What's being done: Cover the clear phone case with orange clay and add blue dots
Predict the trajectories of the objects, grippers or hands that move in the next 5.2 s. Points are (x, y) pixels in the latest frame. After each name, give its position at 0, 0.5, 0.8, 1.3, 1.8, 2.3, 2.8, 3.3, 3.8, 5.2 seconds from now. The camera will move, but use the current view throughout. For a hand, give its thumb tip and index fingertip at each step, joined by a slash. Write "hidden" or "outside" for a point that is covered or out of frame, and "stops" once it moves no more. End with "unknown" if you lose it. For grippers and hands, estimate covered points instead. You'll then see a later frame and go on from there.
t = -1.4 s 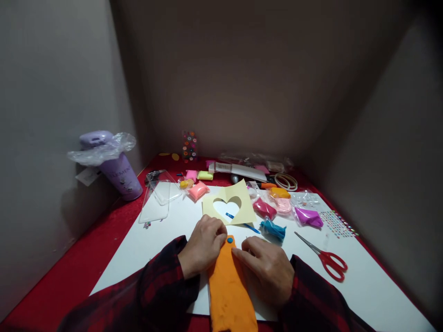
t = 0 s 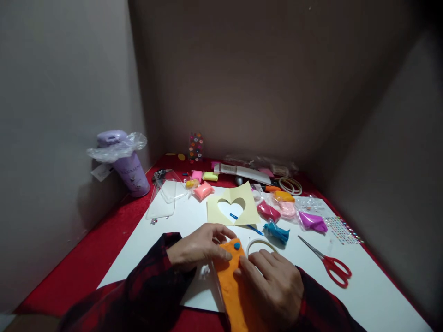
left hand: (232, 259)/(238, 242) (242, 254)/(245, 250) (248, 261)/(253, 259) (248, 263)/(257, 268) (249, 265)/(258, 269) (251, 267)/(259, 272) (254, 267)/(260, 268) (251, 265)/(257, 263) (244, 257)/(247, 254) (247, 252)/(247, 249)
right hand: (240, 266)/(240, 261) (252, 264)/(249, 259) (261, 259)/(258, 252) (258, 259)/(258, 254) (260, 262)/(257, 255) (260, 262)/(259, 257) (260, 260)/(258, 257) (263, 263)/(261, 257) (260, 253)/(258, 255) (255, 256)/(256, 264)

